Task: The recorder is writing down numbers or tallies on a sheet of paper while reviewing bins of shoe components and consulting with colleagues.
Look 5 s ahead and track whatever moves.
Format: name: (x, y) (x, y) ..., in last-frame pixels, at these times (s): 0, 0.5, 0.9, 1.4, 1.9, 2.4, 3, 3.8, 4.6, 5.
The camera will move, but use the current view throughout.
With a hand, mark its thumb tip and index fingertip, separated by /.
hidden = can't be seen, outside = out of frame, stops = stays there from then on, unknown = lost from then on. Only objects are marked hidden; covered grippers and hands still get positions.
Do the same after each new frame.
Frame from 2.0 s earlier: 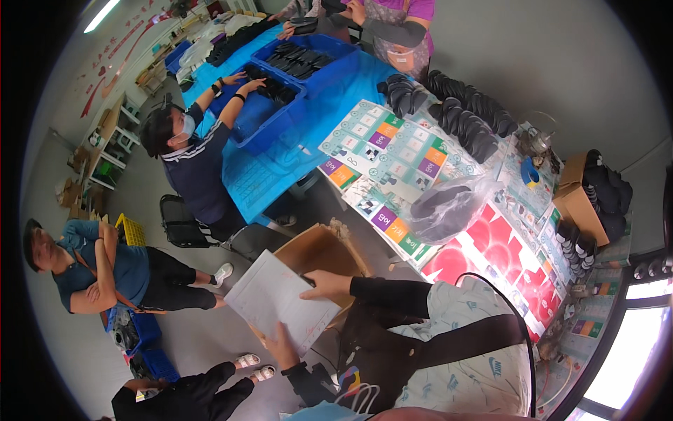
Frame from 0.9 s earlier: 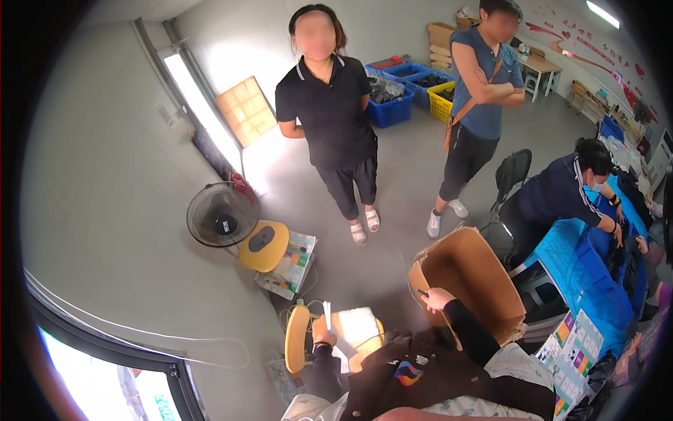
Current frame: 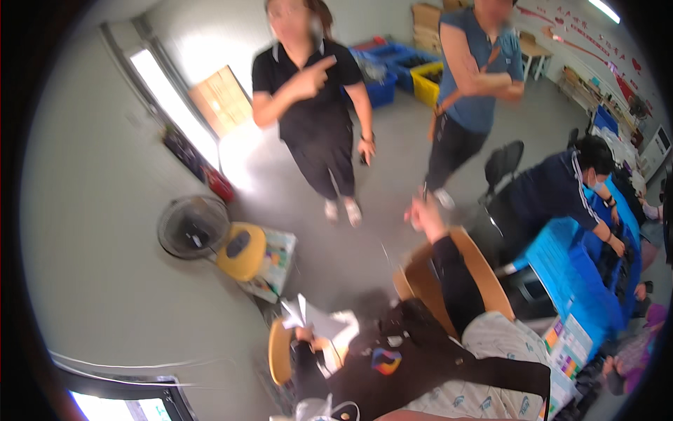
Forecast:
stack of white paper sheets: (312, 318) (313, 274) (360, 370) (321, 374) (300, 249) (279, 194) (304, 194) (302, 193) (298, 186) (281, 161)
black pen: (425, 193) (390, 271) (376, 273) (361, 276) (385, 207) (333, 188) (333, 167) (314, 141) (315, 137) (308, 135)
left hand: (313, 322)/(308, 327) (309, 305)/(308, 299) (373, 383)/(360, 376) (322, 370)/(323, 373) (295, 255)/(301, 256) (277, 195)/(281, 195) (297, 204)/(297, 207) (298, 193)/(297, 197) (294, 187)/(294, 191) (283, 132)/(291, 138)
right hand: (397, 207)/(397, 198) (380, 283)/(381, 280) (394, 305)/(397, 305) (366, 275)/(370, 273) (385, 208)/(391, 209) (328, 188)/(334, 190) (327, 168)/(334, 170) (312, 141)/(317, 144) (311, 137)/(316, 140) (301, 134)/(306, 137)

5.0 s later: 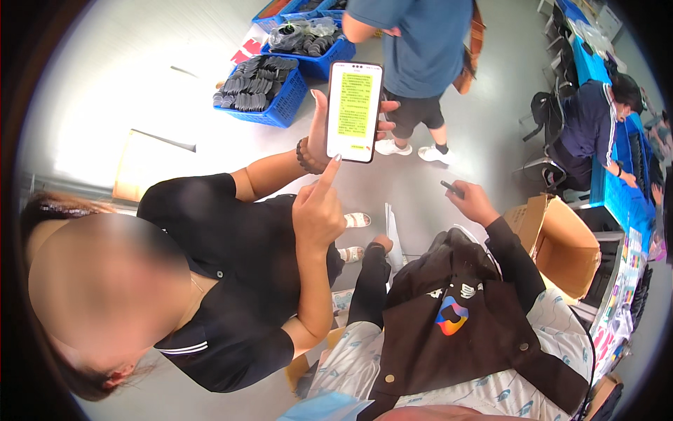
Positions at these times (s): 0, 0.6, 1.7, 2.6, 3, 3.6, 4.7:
stack of white paper sheets: (392, 234) (393, 231) (403, 226) (449, 228) (469, 215) (546, 230) (592, 250)
black pen: (452, 189) (447, 190) (481, 168) (575, 216) (564, 279) (588, 218) (609, 252)
left hand: (357, 180)/(371, 182) (323, 85)/(376, 84) (403, 226)/(394, 229) (442, 224)/(442, 230) (469, 231)/(469, 228) (528, 237)/(521, 223) (589, 254)/(580, 248)
right hand: (439, 191)/(446, 191) (445, 192)/(451, 194) (479, 173)/(468, 153) (567, 235)/(546, 195) (547, 295)/(529, 282) (584, 221)/(576, 212) (602, 256)/(602, 239)

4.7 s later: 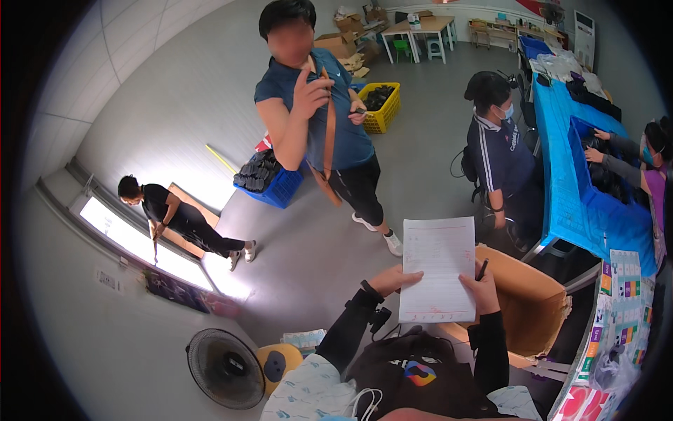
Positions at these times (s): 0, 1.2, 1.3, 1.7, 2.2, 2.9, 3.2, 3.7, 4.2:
stack of white paper sheets: (437, 269) (355, 284) (370, 279) (372, 314) (362, 335) (364, 333) (364, 328) (365, 321) (365, 327)
black pen: (482, 269) (434, 279) (474, 267) (394, 293) (372, 301) (374, 302) (376, 295) (372, 285) (369, 286)
left hand: (422, 271)/(425, 271) (336, 314)/(346, 297) (344, 310)/(352, 296) (345, 294)/(369, 283) (326, 305)/(356, 300) (334, 306)/(360, 298) (335, 301)/(360, 292) (331, 296)/(363, 286) (336, 293)/(365, 281)
right hand: (461, 275)/(462, 256) (419, 264)/(417, 260) (455, 247)/(457, 244) (400, 297)/(400, 287) (376, 303)/(376, 299) (381, 304)/(378, 300) (379, 297)/(381, 293) (375, 287)/(378, 282) (372, 282)/(371, 277)

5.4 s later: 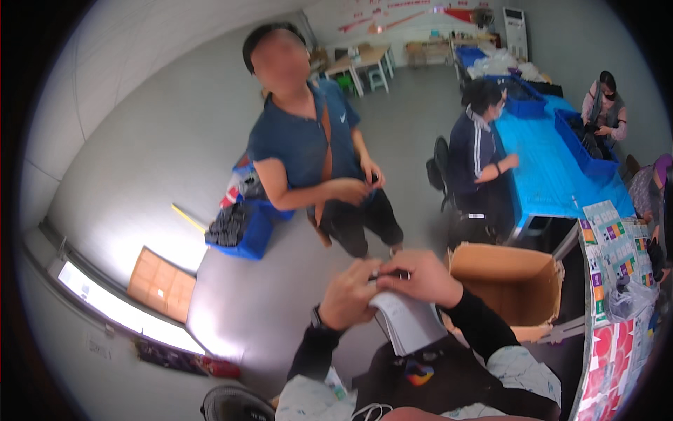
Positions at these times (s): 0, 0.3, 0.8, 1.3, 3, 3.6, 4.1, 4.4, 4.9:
stack of white paper sheets: (407, 318) (406, 290) (354, 309) hidden (326, 296) (336, 273) (336, 265) (334, 269) (345, 266)
black pen: (390, 275) (374, 272) (346, 317) hidden hidden hidden hidden hidden hidden
left hand: (378, 294)/(387, 280) (372, 290)/(377, 280) (351, 332)/(346, 334) (367, 350)/(364, 349) (326, 304)/(323, 298) (327, 274)/(329, 272) (324, 276)/(328, 271) (323, 280)/(326, 273) (327, 284)/(331, 271)
right hand: (383, 280)/(386, 271) (423, 260)/(424, 273) (581, 338)/(495, 389) (543, 373)/(495, 380) (358, 269)/(349, 254) (486, 223)/(496, 201) (510, 257)/(469, 184) (577, 292)/(599, 199) (363, 274)/(364, 252)

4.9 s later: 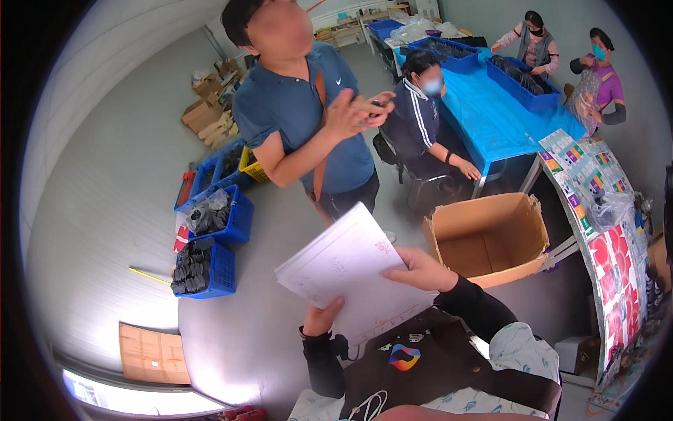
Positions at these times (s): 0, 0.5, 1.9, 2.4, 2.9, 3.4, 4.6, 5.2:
stack of white paper sheets: (353, 274) (363, 276) (381, 269) (351, 289) (351, 291) (341, 318) (331, 288) (317, 255)
left hand: (337, 299)/(335, 284) (345, 292)/(341, 278) (370, 270)/(367, 270) (344, 285)/(337, 294) (340, 298)/(342, 302) (338, 325)/(334, 320) (323, 290)/(324, 300) (307, 265)/(308, 266)
right hand: (385, 274)/(374, 250) (392, 272)/(381, 256) (535, 171)/(536, 147) (355, 204)/(358, 176) (333, 285)/(320, 324) (426, 296)/(435, 298) (417, 302)/(422, 308) (335, 207)/(332, 175)

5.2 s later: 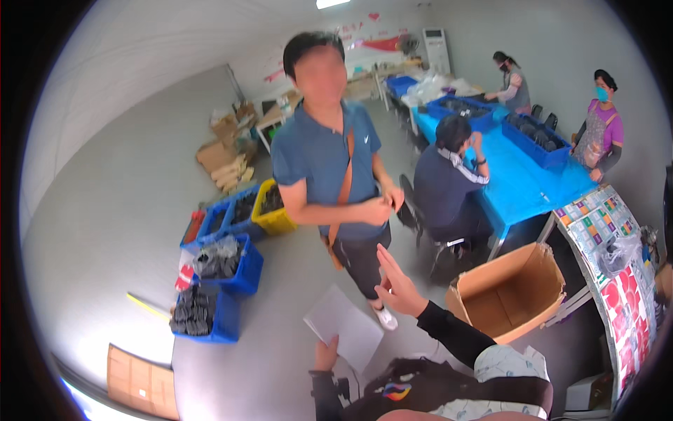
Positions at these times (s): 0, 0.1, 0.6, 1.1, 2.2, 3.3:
stack of white paper sheets: (344, 327) (342, 323) (328, 324) (256, 293) (243, 233) (306, 135)
left hand: (334, 337)/(334, 338) (331, 334)/(332, 332) (311, 336)/(312, 331) (249, 303)/(255, 296) (234, 237)/(238, 239) (297, 139)/(301, 140)
right hand: (378, 287)/(377, 253) (378, 300)/(375, 279) (346, 317)/(344, 312) (309, 253)/(262, 240) (249, 228)/(252, 228) (308, 135)/(313, 133)

